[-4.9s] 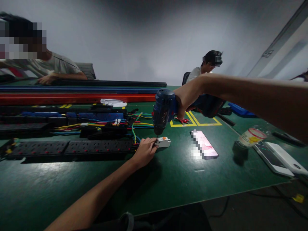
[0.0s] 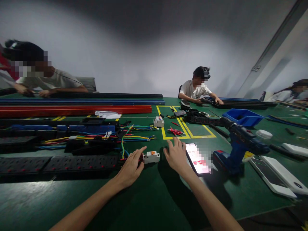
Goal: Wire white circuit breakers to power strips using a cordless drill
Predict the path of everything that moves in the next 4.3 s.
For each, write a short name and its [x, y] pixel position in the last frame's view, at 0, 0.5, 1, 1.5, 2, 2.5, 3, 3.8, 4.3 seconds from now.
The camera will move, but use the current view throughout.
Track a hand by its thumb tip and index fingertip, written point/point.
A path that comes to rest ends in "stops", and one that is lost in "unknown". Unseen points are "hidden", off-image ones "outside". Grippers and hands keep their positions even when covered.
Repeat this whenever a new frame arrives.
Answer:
short red wire: hidden hidden hidden [167, 146] [167, 155] [168, 155] [163, 153] stops
right hand: [166, 148]/[168, 141] [164, 138]/[166, 137] [167, 142]/[167, 139] [174, 148]/[170, 142] [174, 156]/[170, 155] [172, 149]/[174, 154] [169, 148]/[169, 153] [169, 154]/[163, 146] [174, 154]/[168, 150]

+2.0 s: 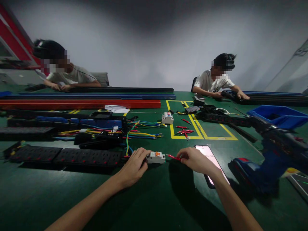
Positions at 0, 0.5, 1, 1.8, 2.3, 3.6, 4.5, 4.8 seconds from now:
short red wire: [174, 158] [175, 159] [170, 155] [169, 156] [170, 157] [170, 154] stops
right hand: [183, 160]/[177, 159] [181, 152]/[182, 158] [177, 151]/[176, 156] [177, 158]/[170, 148] [183, 158]/[176, 153] [179, 151]/[180, 146] [179, 152]/[178, 148] [181, 152]/[178, 152]

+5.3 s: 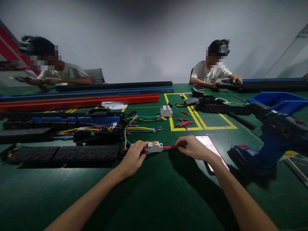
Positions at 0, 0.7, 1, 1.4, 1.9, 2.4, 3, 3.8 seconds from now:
left hand: [146, 152]/[151, 144] [146, 152]/[151, 145] [146, 152]/[151, 144] [146, 152]/[151, 144] [148, 152]/[151, 143] [152, 151]/[154, 139] [165, 150]/[168, 143] [165, 149]/[170, 139]
right hand: [180, 148]/[176, 147] [181, 146]/[175, 138] [179, 148]/[175, 144] [179, 149]/[177, 147] [178, 148]/[175, 145] [175, 147]/[175, 147] [182, 151]/[173, 136] [182, 148]/[173, 139]

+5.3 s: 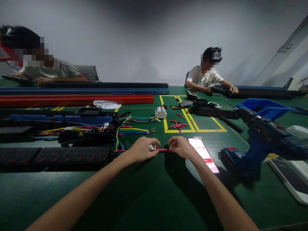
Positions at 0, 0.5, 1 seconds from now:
blue cordless drill: [258, 144] [258, 144] [264, 149]

